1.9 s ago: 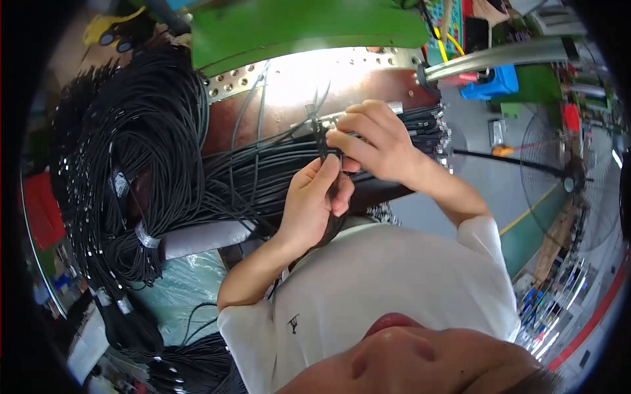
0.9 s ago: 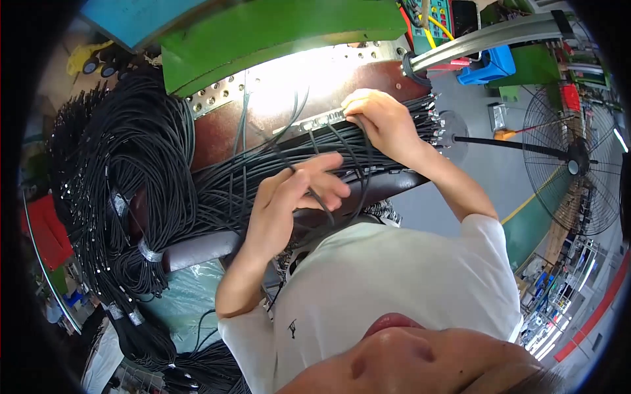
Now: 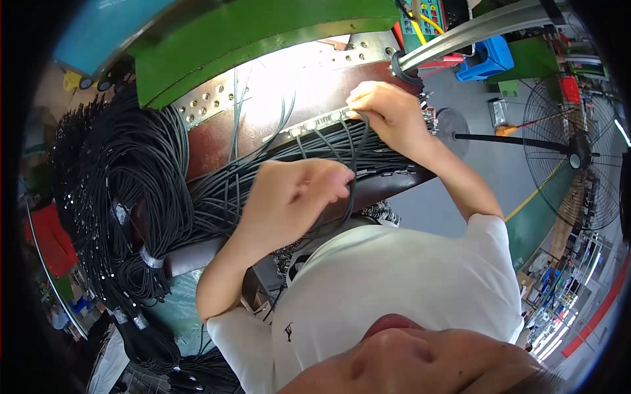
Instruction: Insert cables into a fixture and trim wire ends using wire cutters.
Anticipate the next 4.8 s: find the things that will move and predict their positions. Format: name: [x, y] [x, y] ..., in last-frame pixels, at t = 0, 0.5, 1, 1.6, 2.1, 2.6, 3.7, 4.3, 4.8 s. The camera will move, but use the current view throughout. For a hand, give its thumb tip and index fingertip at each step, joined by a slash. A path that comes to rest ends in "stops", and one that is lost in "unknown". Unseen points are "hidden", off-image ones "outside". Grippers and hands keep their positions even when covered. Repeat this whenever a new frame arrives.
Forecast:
small bunch of black cables: [340, 161] [329, 169] [330, 168] [330, 168] [330, 168] [271, 108] [290, 106] [288, 111] [290, 112]
small bunch of black cables: [239, 123] [259, 107] [282, 92] [265, 120] [143, 223] hidden hidden hidden hidden
slotted metal fixture bar: hidden hidden hidden [269, 35] [271, 86] [280, 75] stops
black plastic molding runner: hidden hidden hidden [266, 38] [279, 85] [287, 78] stops
left hand: [335, 163]/[339, 182] [243, 45]/[261, 46] [265, 46]/[287, 52] [257, 114]/[274, 136] [112, 242]/[132, 237] [253, 56]/[275, 64] [238, 46]/[229, 39] [249, 46]/[224, 37] [245, 47]/[229, 43]
right hand: [360, 114]/[355, 107] [360, 112]/[354, 106] [339, 31]/[337, 27] [277, 54]/[280, 60] [309, 92]/[307, 69] unknown

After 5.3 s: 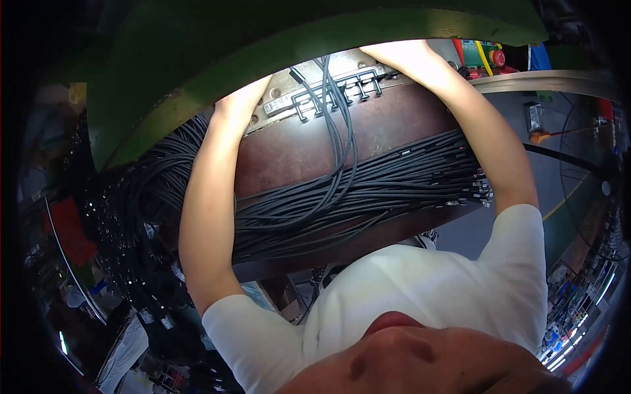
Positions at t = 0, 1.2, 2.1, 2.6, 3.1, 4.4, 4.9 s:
slotted metal fixture bar: [325, 91] [325, 91] [325, 91] [325, 91] [325, 91] [340, 104] [407, 121]
black plastic molding runner: [337, 96] [337, 96] [337, 96] [337, 96] [337, 96] [351, 106] [524, 129]
large straight bundle of black cables: [360, 189] [360, 189] [360, 189] [360, 189] [319, 197] [341, 155] [353, 146]
left hand: [290, 49]/[265, 35] [277, 47]/[246, 30] [280, 244]/[274, 235] [312, 267]/[307, 255] [393, 249]/[399, 206] [296, 214]/[281, 185] [262, 217]/[258, 201]

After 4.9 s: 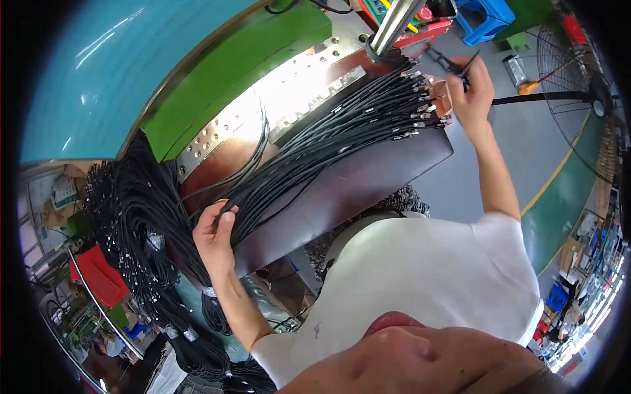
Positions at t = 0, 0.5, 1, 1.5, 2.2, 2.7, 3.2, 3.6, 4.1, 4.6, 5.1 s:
yellow-handled wire cutters: [399, 16] [399, 16] [399, 16] [399, 16] [399, 16] [399, 16] outside [446, 89] [407, 164] [361, 137] [356, 168]
slotted metal fixture bar: [317, 100] [317, 100] [317, 100] [310, 128] [324, 120] stops
large straight bundle of black cables: [320, 141] [315, 155] stops
small bunch of black cables: hidden [420, 123] [327, 158] [311, 167] [305, 173] [290, 190] [312, 190] [323, 181] [317, 181] [321, 194] [302, 194]
left hand: [236, 210]/[232, 198] [417, 130]/[418, 142] [329, 168]/[346, 167] [314, 173]/[328, 167] [308, 179]/[331, 182] [297, 191]/[311, 203] [318, 193]/[333, 183] [332, 177]/[352, 172] [325, 181]/[341, 177] [331, 185]/[345, 180] [301, 184]/[317, 206]
right hand: [441, 77]/[446, 63] [435, 161]/[425, 159] [338, 159]/[319, 147] [326, 133]/[317, 120] [332, 125]/[314, 120] [348, 125]/[340, 119] [386, 8]/outside [428, 86]/[418, 65] [399, 196]/[375, 145] [347, 158]/[332, 115] [359, 165]/[333, 150]

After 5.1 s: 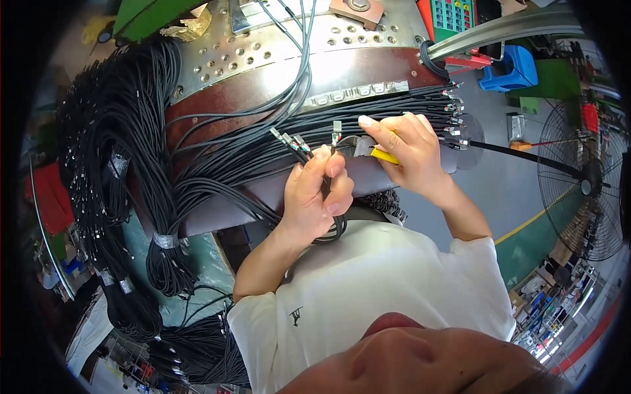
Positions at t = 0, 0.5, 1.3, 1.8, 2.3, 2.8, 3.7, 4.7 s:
yellow-handled wire cutters: [373, 151] [372, 152] [368, 158] [370, 142] [370, 146] [369, 147] [364, 135] [519, 84]
small bunch of black cables: [315, 157] [312, 156] [332, 144] [323, 138] [313, 143] [308, 145] [301, 133] [303, 131]
left hand: [318, 146]/[329, 174] [324, 151]/[335, 177] [338, 151]/[331, 144] [329, 151]/[334, 133] [332, 156]/[330, 139] [327, 156]/[326, 140] [320, 147]/[318, 127] [318, 143]/[305, 108]
right hand: [375, 149]/[363, 123] [379, 157]/[360, 127] [381, 153]/[362, 123] [382, 141]/[365, 113] [387, 145]/[370, 111] [384, 148]/[364, 115] [378, 136]/[360, 105] [511, 56]/[529, 49]

